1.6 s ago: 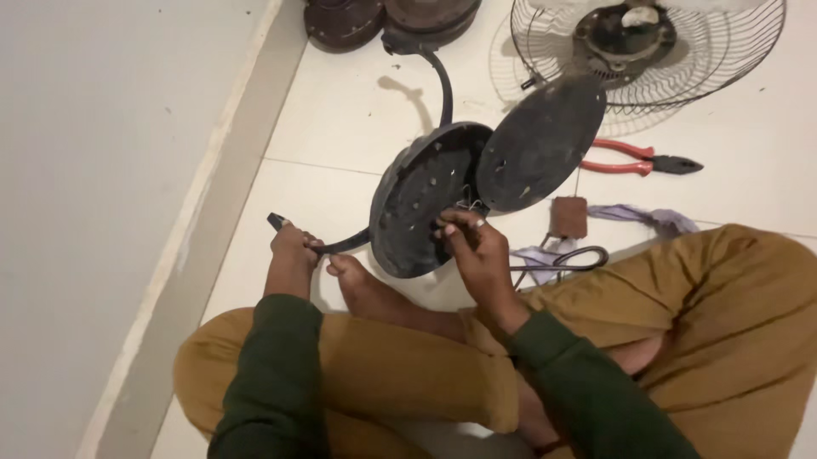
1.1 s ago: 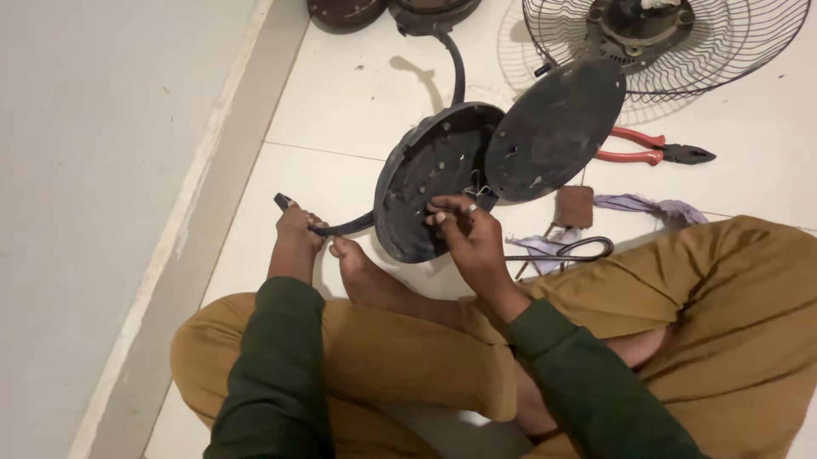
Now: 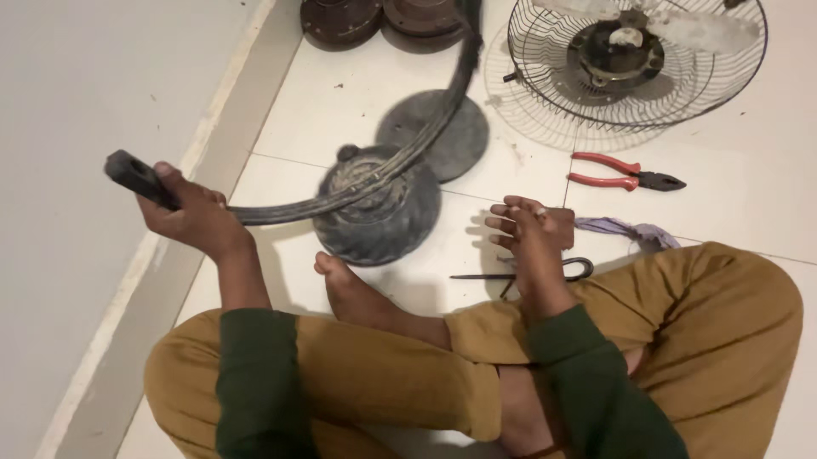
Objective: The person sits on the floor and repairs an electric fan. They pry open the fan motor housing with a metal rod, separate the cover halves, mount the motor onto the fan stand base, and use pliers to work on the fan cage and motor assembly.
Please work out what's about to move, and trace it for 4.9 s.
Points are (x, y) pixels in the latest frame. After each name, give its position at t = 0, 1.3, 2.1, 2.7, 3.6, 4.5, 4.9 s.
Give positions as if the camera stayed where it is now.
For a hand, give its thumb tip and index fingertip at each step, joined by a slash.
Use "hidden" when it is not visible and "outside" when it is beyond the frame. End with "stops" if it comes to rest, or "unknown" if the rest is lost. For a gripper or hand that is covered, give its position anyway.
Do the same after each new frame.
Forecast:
black fan stand with round base and curved arm: (375, 198) (345, 192) (337, 195) (319, 140) stops
flat round black base cover: (434, 135) (434, 135) (434, 135) (362, 68) (359, 80) stops
wire fan cage with motor and blades: (625, 48) (625, 48) (597, 50) (472, 165) (440, 168) (436, 170) (430, 171)
left hand: (139, 146)/(161, 162) (405, 195)/(379, 143) (396, 186)/(342, 156) (353, 105)/(320, 87) (346, 164)/(325, 147) (377, 152)/(365, 142) (492, 261)/(502, 249)
right hand: (515, 203)/(503, 194) (605, 228)/(613, 206) (558, 135)/(560, 131) (476, 274)/(470, 263) (613, 214)/(613, 195) (520, 217)/(557, 163) (512, 223)/(517, 222)

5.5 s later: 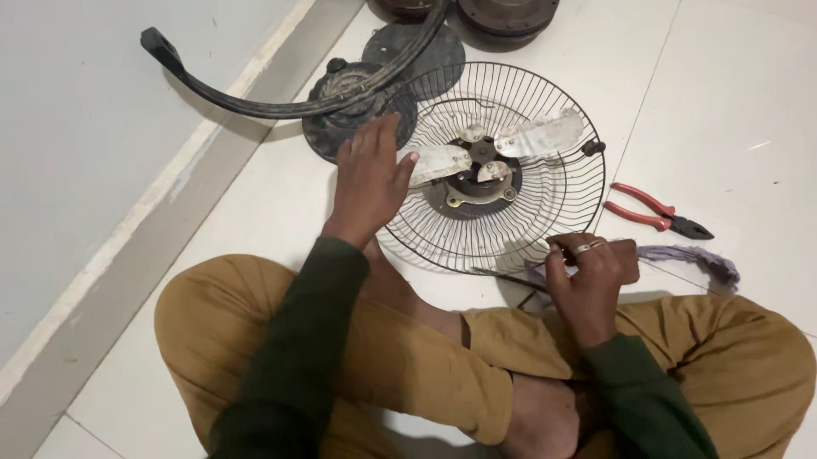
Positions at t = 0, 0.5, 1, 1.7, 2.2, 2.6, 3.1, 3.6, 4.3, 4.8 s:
wire fan cage with motor and blades: (483, 168) (483, 168) (481, 166) (486, 171) (545, 157) (531, 186) (494, 175) (436, 152) (359, 136) (359, 137)
left hand: (417, 157)/(397, 115) (463, 334)/(473, 297) (475, 277)/(467, 244) (472, 239)/(469, 235) (488, 149)/(499, 174) (462, 194)/(483, 212) (438, 232)/(458, 247) (342, 209)/(371, 219) (244, 197)/(269, 210) (246, 209)/(269, 218)
right hand: (554, 247)/(552, 243) (545, 285)/(535, 264) (572, 278)/(567, 265) (569, 275)/(572, 250) (527, 252)/(548, 211) (547, 212)/(567, 191) (512, 199)/(538, 183) (528, 194)/(546, 176) (686, 272)/(682, 258) (705, 230)/(718, 214)

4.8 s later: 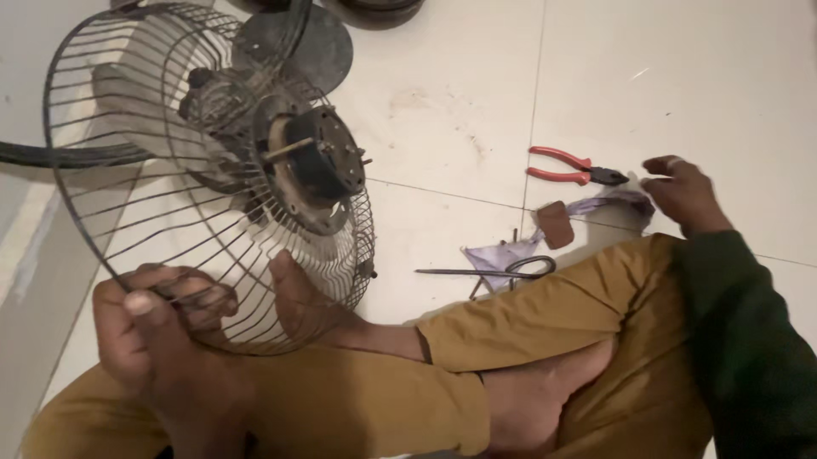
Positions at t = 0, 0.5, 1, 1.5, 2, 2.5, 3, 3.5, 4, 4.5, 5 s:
wire fan cage with motor and blades: (262, 163) (285, 159) (312, 146) (293, 138) (282, 136) (292, 139) (289, 155) (293, 159) (304, 158) (358, 163) (372, 158)
red-handled pliers: (581, 170) (566, 166) (567, 145) (580, 144) (580, 144) (580, 144) (580, 144) (595, 133) (614, 118) (461, 213) (479, 195)
metal rod with looped end: (490, 272) (490, 272) (490, 272) (482, 166) (489, 141) stops
purple cloth strip: (585, 207) (585, 207) (585, 207) (618, 196) (517, 177) (538, 185) (614, 205) stops
brown square block: (554, 224) (554, 224) (554, 224) (553, 211) (548, 198) (545, 181) (555, 200) stops
left hand: (134, 292)/(174, 289) (158, 280)/(194, 277) (186, 286)/(223, 267) (159, 257)/(197, 249) (169, 253)/(198, 247) (184, 254)/(215, 250) (170, 270)/(209, 260) (178, 271)/(223, 260) (219, 271)/(253, 261) (310, 270)/(330, 261) (347, 260)/(360, 264)
right hand: (632, 169)/(639, 150) (549, 183)/(562, 150) (560, 170)/(562, 152) (524, 162)/(525, 152) (582, 190)/(574, 179) (538, 187)/(542, 175) (545, 156)/(543, 121) (558, 118)/(587, 91) (609, 165)/(621, 189) (450, 294)/(461, 288) (484, 304)/(462, 288)

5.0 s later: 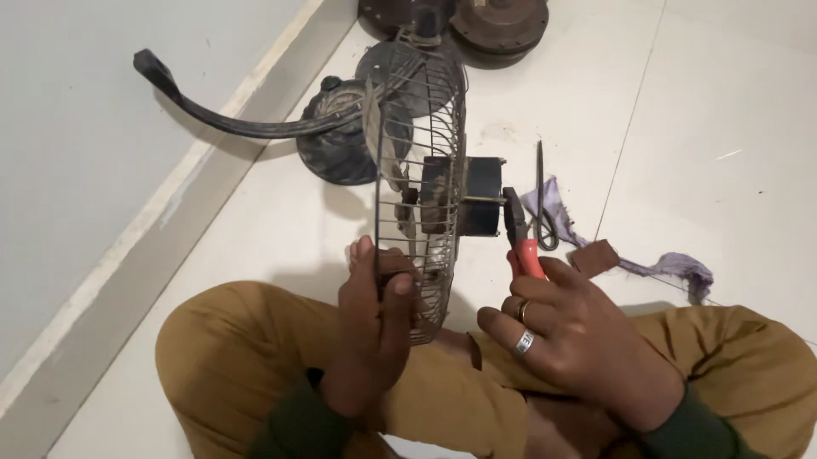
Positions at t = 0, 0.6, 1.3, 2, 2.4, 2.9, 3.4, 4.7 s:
red-handled pliers: (522, 242) (517, 223) (504, 253) (502, 263) stops
right hand: (508, 335)/(492, 316) (489, 314)/(476, 299) (500, 276)/(499, 276) (513, 199)/(534, 182) (510, 197)/(532, 182) (507, 194)/(523, 184) stops

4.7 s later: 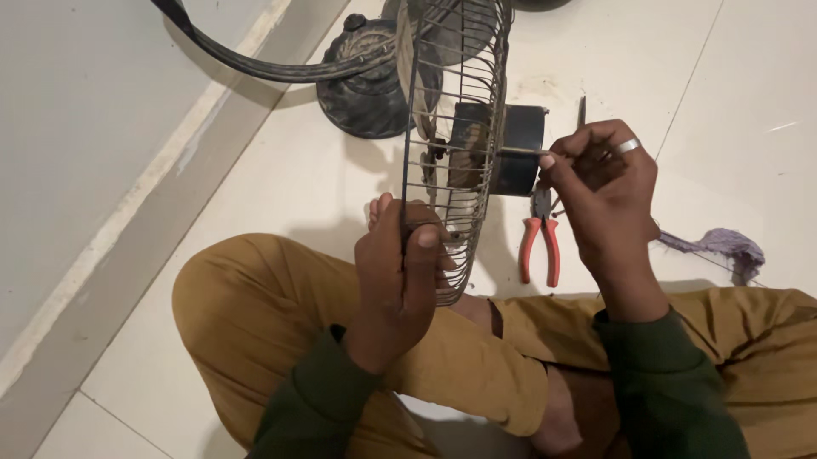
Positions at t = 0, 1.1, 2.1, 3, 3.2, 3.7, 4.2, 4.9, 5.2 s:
wire fan cage with motor and blades: (474, 147) (474, 146) (474, 143) (467, 144) (466, 142) (456, 142) (457, 141) (459, 140) (464, 141)
left hand: (426, 222)/(435, 235) (427, 224)/(434, 240) (444, 168)/(447, 119) (432, 144)/(435, 138) (430, 142)/(435, 134) (420, 144)/(429, 132) (419, 147)/(431, 131) (430, 149)/(429, 140) (433, 169)/(436, 144)
right hand: (547, 158)/(568, 149) (550, 158)/(568, 150) (542, 165)/(570, 140) (540, 161)/(553, 149) (537, 159)/(552, 149) (530, 153)/(540, 147) (530, 153)/(551, 141) (527, 164)/(546, 148) (529, 164)/(544, 138)

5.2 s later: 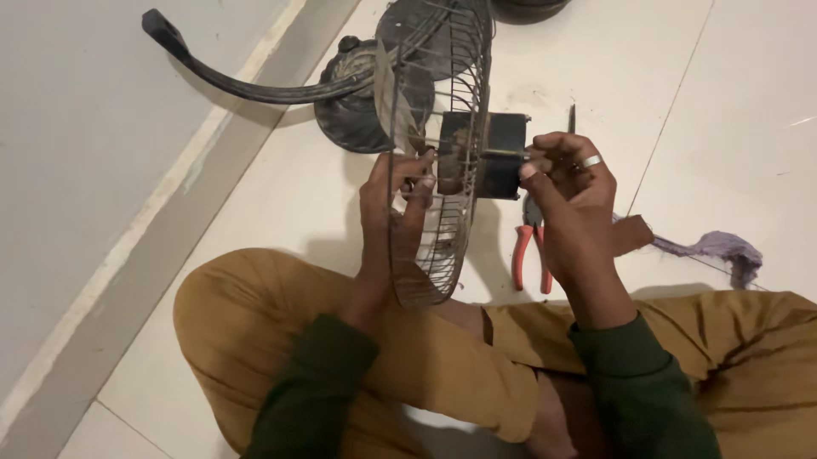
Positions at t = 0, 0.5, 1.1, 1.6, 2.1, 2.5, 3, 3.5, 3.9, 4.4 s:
left hand: (430, 180)/(432, 156) (443, 190)/(429, 150) (432, 161)/(424, 141) (430, 161)/(423, 142) (430, 160)/(424, 142) (430, 161)/(423, 143) (429, 163)/(421, 144) (430, 163)/(421, 142) (432, 165)/(426, 146) (438, 168)/(433, 145)
right hand: (525, 172)/(539, 145) (529, 172)/(553, 174) (520, 158)/(543, 147) (520, 155)/(538, 140) (520, 155)/(535, 152) (519, 154)/(536, 153) (518, 160)/(544, 143) (521, 156)/(530, 134) (520, 165)/(544, 145) (533, 161)/(550, 149)

